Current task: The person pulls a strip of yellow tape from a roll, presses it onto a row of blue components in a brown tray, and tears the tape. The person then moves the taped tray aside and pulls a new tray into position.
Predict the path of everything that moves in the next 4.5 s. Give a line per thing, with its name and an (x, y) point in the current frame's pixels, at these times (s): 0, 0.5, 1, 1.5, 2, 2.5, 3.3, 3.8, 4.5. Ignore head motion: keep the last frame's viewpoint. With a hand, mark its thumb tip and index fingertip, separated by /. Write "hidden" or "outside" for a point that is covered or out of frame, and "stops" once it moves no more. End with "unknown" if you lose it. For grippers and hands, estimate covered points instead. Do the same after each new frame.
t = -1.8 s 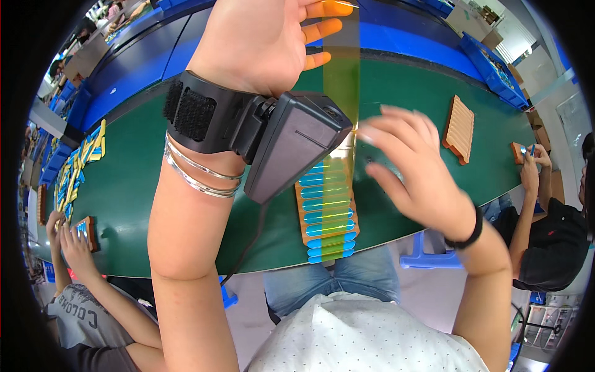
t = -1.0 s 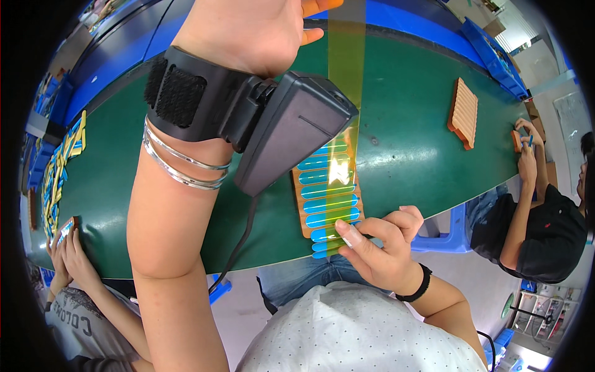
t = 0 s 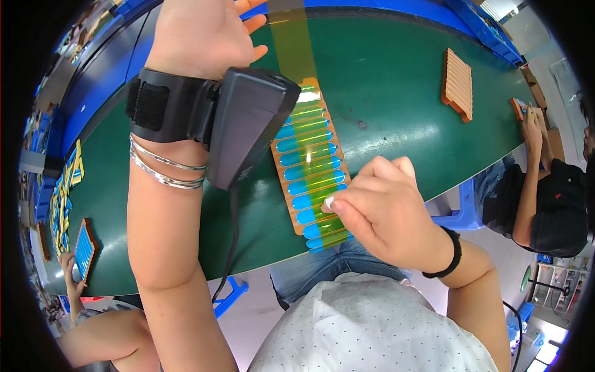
yellow tape strip with blue components: (307, 126) (300, 131) (304, 121) (278, 124) (249, 47) (148, 13) (233, 160) (337, 191) (382, 196)
brown grooved tray: (309, 158) (309, 158) (309, 158) (347, 200) (144, 241) (81, 251) stops
brown grooved tray: (85, 251) (85, 251) (85, 251) (85, 251) (85, 251) (85, 197) (209, 163) (349, 145) (349, 145)
left hand: outside outside outside/(291, 6) unknown
right hand: (338, 208)/(340, 210) (310, 138)/(325, 158) (336, 42)/(329, 61) (351, 215)/(332, 136) (289, 129)/(257, 98) (140, 125)/(93, 135) (334, 142)/(295, 143) (359, 234)/(343, 169) (399, 311)/(402, 305)

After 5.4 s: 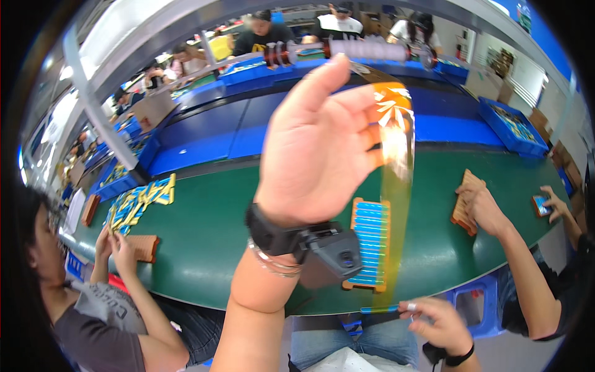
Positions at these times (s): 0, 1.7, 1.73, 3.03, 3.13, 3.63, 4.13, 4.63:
yellow tape strip with blue components: (397, 195) (371, 218) (370, 219) (374, 210) (368, 215) (359, 223) (360, 218) (354, 214)
brown grooved tray: (369, 244) (369, 244) (369, 244) (369, 244) (369, 244) (369, 244) (369, 244) (330, 232)
left hand: (325, 55)/(403, 91) (300, 61)/(375, 90) (300, 60)/(374, 89) (331, 95)/(370, 114) (333, 105)/(365, 125) (330, 120)/(351, 139) (327, 115)/(370, 124) (247, 50)/(353, 68)
right hand: (406, 326)/(403, 304) (372, 307)/(368, 291) (371, 307)/(368, 291) (371, 269)/(377, 276) (370, 263)/(379, 273) (369, 215)/(370, 228) (409, 230)/(406, 229) (351, 240)/(343, 233)

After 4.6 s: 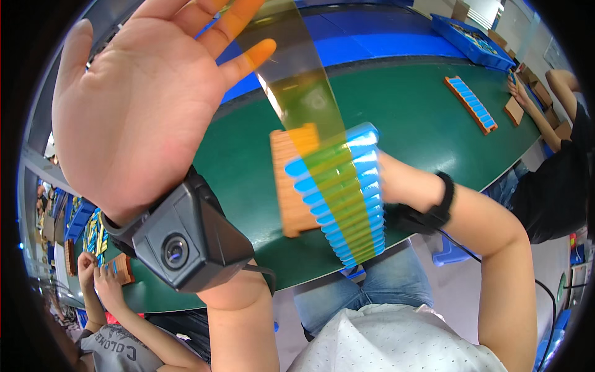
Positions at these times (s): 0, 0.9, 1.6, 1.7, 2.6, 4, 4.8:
yellow tape strip with blue components: (321, 149) (386, 183) (412, 158) (410, 163) (384, 110) (314, 147) (329, 166)
brown grooved tray: (297, 181) (159, 199) stops
brown grooved tray: (470, 104) (470, 104) (470, 104) (470, 104) (467, 110) (336, 193) (331, 197)
left hand: outside (254, 70)/(366, 101) outside outside outside (115, 31)/outside (148, 18)/outside
right hand: (327, 183)/(315, 176) (394, 252)/(397, 231) (427, 285)/(404, 251) (428, 276)/(410, 239) (477, 145)/(494, 120) (301, 182)/(306, 147) (369, 256)/(358, 247)

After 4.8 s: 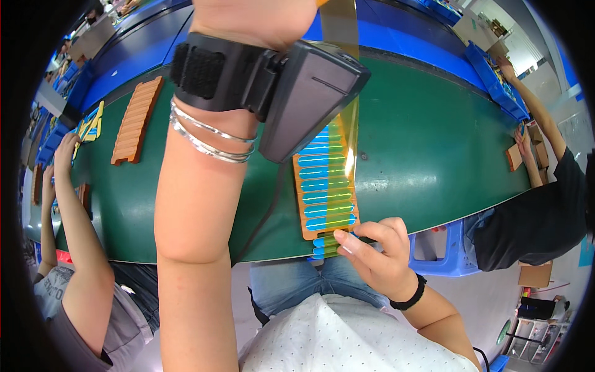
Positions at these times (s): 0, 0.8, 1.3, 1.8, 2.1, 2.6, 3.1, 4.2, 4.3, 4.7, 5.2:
yellow tape strip with blue components: (344, 139) (335, 145) (339, 151) (322, 158) (339, 142) (299, 130) (340, 139) (457, 189) (474, 160) (407, 62) (317, 20)
brown grooved tray: (82, 197) (82, 197) (82, 197) (82, 197) (82, 197) (82, 197) (82, 197) (82, 197) (82, 197) (82, 197) (177, 110)
brown grooved tray: (324, 174) (324, 174) (324, 174) (324, 174) (324, 174) (399, 150) (468, 135) stops
right hand: (342, 249)/(336, 237) (344, 236)/(337, 223) (337, 180)/(341, 197) (325, 109)/(331, 136) (367, 81)/(360, 89) (388, 206)/(378, 156) (394, 175)/(382, 130) (378, 315)/(370, 268) (393, 302)/(381, 231) (321, 141)/(300, 107) (266, 159)/(228, 139)

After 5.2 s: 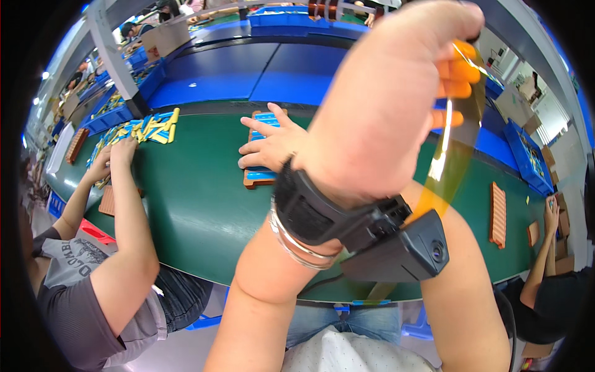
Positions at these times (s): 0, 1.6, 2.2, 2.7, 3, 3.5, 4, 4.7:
yellow tape strip with blue components: (446, 172) (418, 242) (430, 241) (419, 237) (428, 239) (431, 245) (432, 248) (410, 228)
brown grooved tray: (264, 149) (387, 249) stops
left hand: outside/(481, 41) (482, 44)/(499, 101) (457, 12)/(483, 79) outside/(473, 72) (416, 2)/(475, 77) (418, 6)/(481, 84) (415, 8)/(479, 86) (418, 8)/(485, 92)
right hand: (341, 217)/(319, 194) (379, 304)/(380, 293) (388, 299)/(392, 294) (384, 299)/(396, 286) (385, 303)/(396, 291) (387, 303)/(396, 298) (387, 304)/(396, 301) (391, 304)/(396, 289)

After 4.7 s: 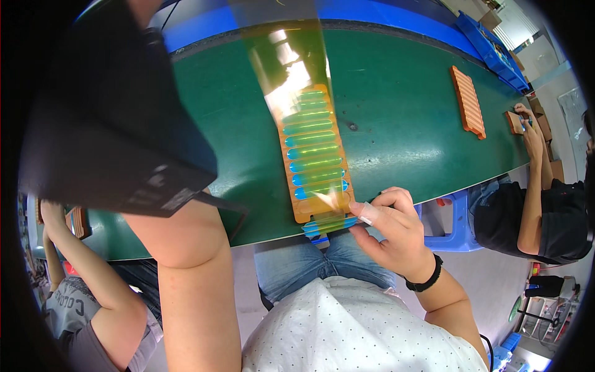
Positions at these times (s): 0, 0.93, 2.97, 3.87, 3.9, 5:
yellow tape strip with blue components: (302, 112) (256, 108) (325, 122) (312, 122) (315, 118) (239, 12)
right hand: (354, 227)/(350, 208) (359, 213)/(348, 202) (342, 230)/(330, 211) (312, 133)/(328, 153) (313, 124)/(328, 146) (247, 56)/(220, 92)

